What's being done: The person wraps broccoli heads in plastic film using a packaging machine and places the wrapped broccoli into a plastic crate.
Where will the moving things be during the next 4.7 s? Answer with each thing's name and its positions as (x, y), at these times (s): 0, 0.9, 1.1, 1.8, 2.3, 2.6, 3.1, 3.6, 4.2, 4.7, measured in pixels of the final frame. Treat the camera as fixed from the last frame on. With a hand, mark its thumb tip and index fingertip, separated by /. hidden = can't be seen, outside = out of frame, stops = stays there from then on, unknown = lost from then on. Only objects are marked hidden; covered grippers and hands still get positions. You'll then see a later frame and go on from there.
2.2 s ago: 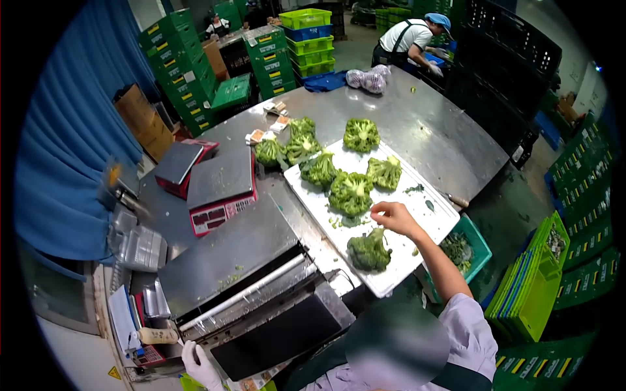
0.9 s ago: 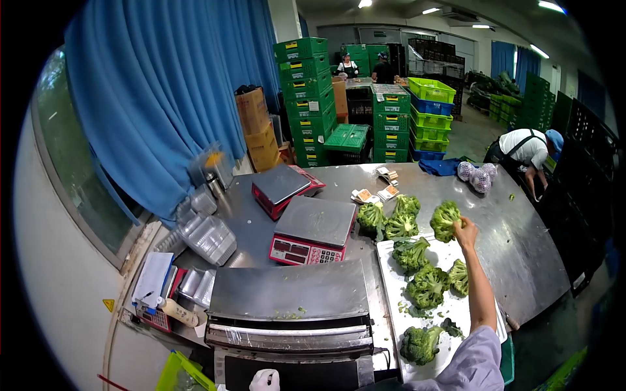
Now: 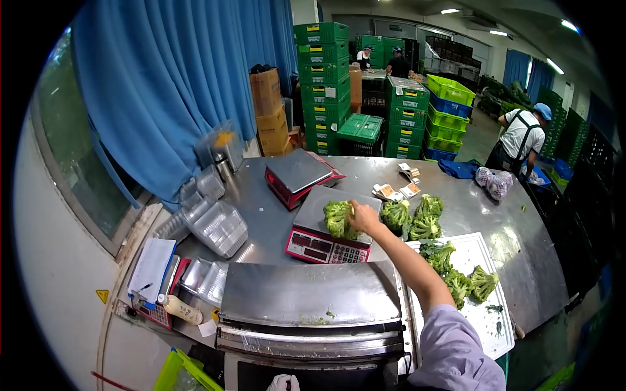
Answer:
large broccoli head: (340, 219) (337, 227) (340, 224) (317, 230) (348, 213) (346, 217) (345, 216) (301, 282) (299, 304) (299, 304)
clear plastic film sheet: (308, 343) (308, 343) (308, 343) (308, 343) (308, 343) (308, 343) (308, 343) (308, 343) (312, 334) (312, 359)
left hand: (292, 377)/(292, 379) (292, 376)/(289, 378) (292, 376)/(290, 379) (295, 378)/(291, 382) (294, 377)/(291, 381) (294, 377)/(291, 380) (293, 376)/(290, 381) (295, 378)/(292, 382) (264, 348)/(270, 344) (240, 372)/(241, 373)
right hand: (346, 218)/(350, 202) (345, 228)/(347, 211) (346, 221)/(349, 210) (326, 223)/(330, 210) (351, 214)/(365, 195) (354, 213)/(367, 195) (351, 219)/(354, 205) (310, 279)/(314, 259) (357, 338)/(347, 335) (376, 378)/(373, 378)

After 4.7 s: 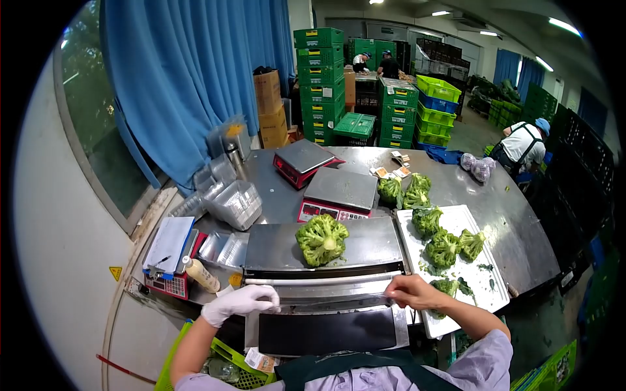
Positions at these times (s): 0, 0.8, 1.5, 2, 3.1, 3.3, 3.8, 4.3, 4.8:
large broccoli head: (322, 239) (323, 238) (326, 349) (325, 352) (340, 345) (336, 348) (341, 365) (362, 367) (369, 356)
clear plastic film sheet: (331, 298) (322, 248) (323, 344) (329, 348) (344, 346) (338, 349) (349, 366) (360, 371) (368, 358)
left hand: (272, 302)/(273, 303) (310, 258)/(305, 223) (306, 350)/(319, 361) (288, 360)/(300, 371) (314, 342)/(308, 342) (320, 342)/(318, 338) (342, 339)/(352, 346) (353, 341)/(366, 336) (296, 306)/(306, 300)
right hand: (391, 290)/(388, 292) (333, 257)/(339, 221) (346, 341)/(344, 354) (361, 343)/(366, 364) (370, 341)/(373, 340) (360, 343)/(361, 340) (374, 317)/(382, 311) (291, 344)/(296, 337) (306, 350)/(313, 357)

